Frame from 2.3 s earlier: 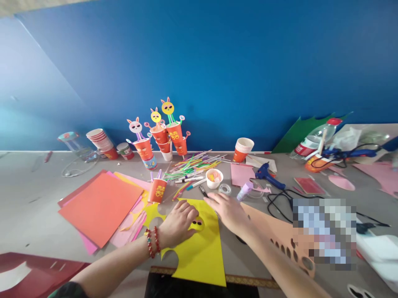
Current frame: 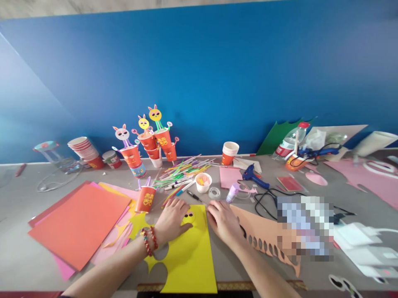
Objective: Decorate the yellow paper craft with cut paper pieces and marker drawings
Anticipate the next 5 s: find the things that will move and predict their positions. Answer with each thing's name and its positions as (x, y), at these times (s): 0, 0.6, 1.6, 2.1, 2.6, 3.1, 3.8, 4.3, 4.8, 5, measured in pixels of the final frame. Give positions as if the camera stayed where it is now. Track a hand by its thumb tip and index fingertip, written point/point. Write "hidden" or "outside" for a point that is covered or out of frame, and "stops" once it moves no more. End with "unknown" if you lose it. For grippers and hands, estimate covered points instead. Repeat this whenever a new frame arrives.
black gel pen: (197, 199) (197, 199) (197, 199) (197, 199) (197, 199) (197, 199) (197, 199) (198, 208) (222, 212) (239, 218)
peach paper sheet with oval cutouts: (264, 236) (261, 230) (265, 232) (265, 232) (265, 232) (261, 235) (236, 241) stops
black-handled scissors: (230, 225) (230, 225) (230, 225) (225, 220) (223, 220) (249, 223) (225, 210) (231, 209) stops
small lilac glue bottle: (233, 192) (233, 192) (217, 174) stops
black pen cap: (192, 195) (192, 195) (192, 195) (192, 195) (192, 195) (192, 195) (192, 195) (202, 202) (215, 212) (222, 219)
left hand: (191, 225)/(190, 211) (189, 233)/(190, 210) (208, 259)/(211, 237) (214, 264)/(214, 239) (238, 284)/(234, 255) (245, 283)/(242, 238) outside/(222, 258) (191, 204)/(194, 200) (211, 213)/(212, 213) (223, 221)/(222, 217)
right hand: (211, 211)/(206, 213) (248, 216)/(245, 217) (216, 183)/(217, 181) (228, 226)/(222, 217) (230, 218)/(221, 214) (245, 211)/(235, 206) (229, 206)/(221, 207) (229, 211)/(222, 212) (223, 221)/(218, 213) (230, 214)/(228, 217)

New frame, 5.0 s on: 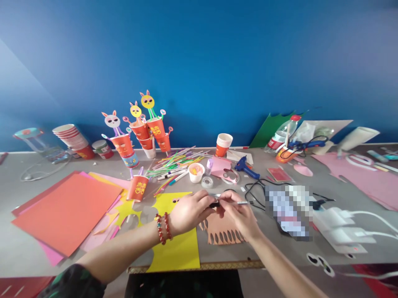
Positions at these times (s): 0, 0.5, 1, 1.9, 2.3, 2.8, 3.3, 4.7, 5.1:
black gel pen: (229, 204) (235, 211) (231, 232) (235, 236) (234, 231) (233, 235) hidden (238, 231) (236, 230)
black pen cap: (213, 205) (210, 211) (209, 239) (211, 249) (209, 243) (207, 245) hidden (191, 188) (191, 188)
left hand: (213, 207)/(213, 204) (201, 219)/(203, 213) (208, 243)/(205, 243) (211, 239)/(201, 264) (208, 242)/(198, 261) (209, 239)/(193, 267) (188, 213)/(180, 220) (204, 249)/(212, 236) (205, 250)/(212, 235)
right hand: (221, 200)/(219, 204) (221, 207)/(217, 211) (213, 231)/(212, 240) (218, 236)/(220, 247) (212, 228)/(214, 242) (209, 228)/(205, 234) unknown

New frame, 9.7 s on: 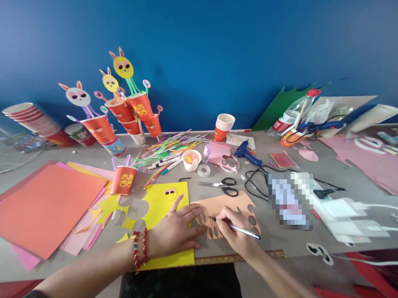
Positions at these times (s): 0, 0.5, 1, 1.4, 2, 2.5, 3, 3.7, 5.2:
black gel pen: (236, 228) (235, 229) (238, 230) (240, 231) (240, 232) (238, 232) (237, 230) (245, 231) (240, 227)
right hand: (220, 217)/(223, 227) (220, 217)/(223, 228) (221, 218)/(225, 229) (223, 220)/(227, 230) (223, 223)/(228, 234) (223, 223)/(228, 233) (222, 222)/(226, 233) (226, 220)/(230, 232) (224, 216)/(228, 226)

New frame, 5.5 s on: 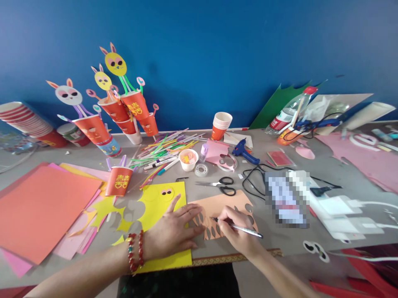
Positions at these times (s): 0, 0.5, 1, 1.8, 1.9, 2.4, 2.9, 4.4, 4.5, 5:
black gel pen: (238, 228) (240, 229) (241, 229) (239, 226) (238, 226) (238, 226) (240, 227) (242, 230) (242, 230) (246, 225)

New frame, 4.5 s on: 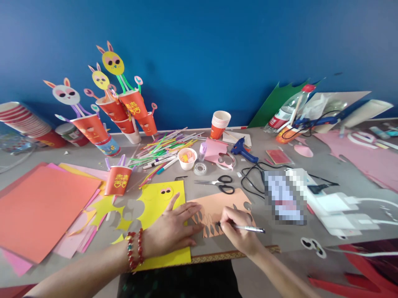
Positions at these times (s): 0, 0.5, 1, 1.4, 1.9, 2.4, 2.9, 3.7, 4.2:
black gel pen: (240, 228) (244, 223) (235, 220) (237, 216) (218, 188) (211, 192) (215, 185) (177, 177) (177, 177)
black pen cap: (181, 177) (181, 177) (181, 177) (181, 177) (181, 177) (188, 192) (199, 190) (164, 178) (164, 178)
left hand: (195, 240)/(204, 228) (196, 241)/(204, 228) (195, 237)/(200, 226) (187, 210)/(192, 204) (180, 178)/(180, 181) (181, 191)/(185, 192) (189, 192)/(192, 196) (162, 169)/(162, 167) (154, 170)/(153, 174)
right hand: (224, 219)/(229, 230) (226, 215)/(229, 225) (221, 209)/(218, 207) (229, 207)/(222, 200) (208, 184)/(208, 189) (202, 181)/(201, 192) (215, 168)/(210, 191) (208, 192)/(212, 202) (204, 200)/(209, 213)

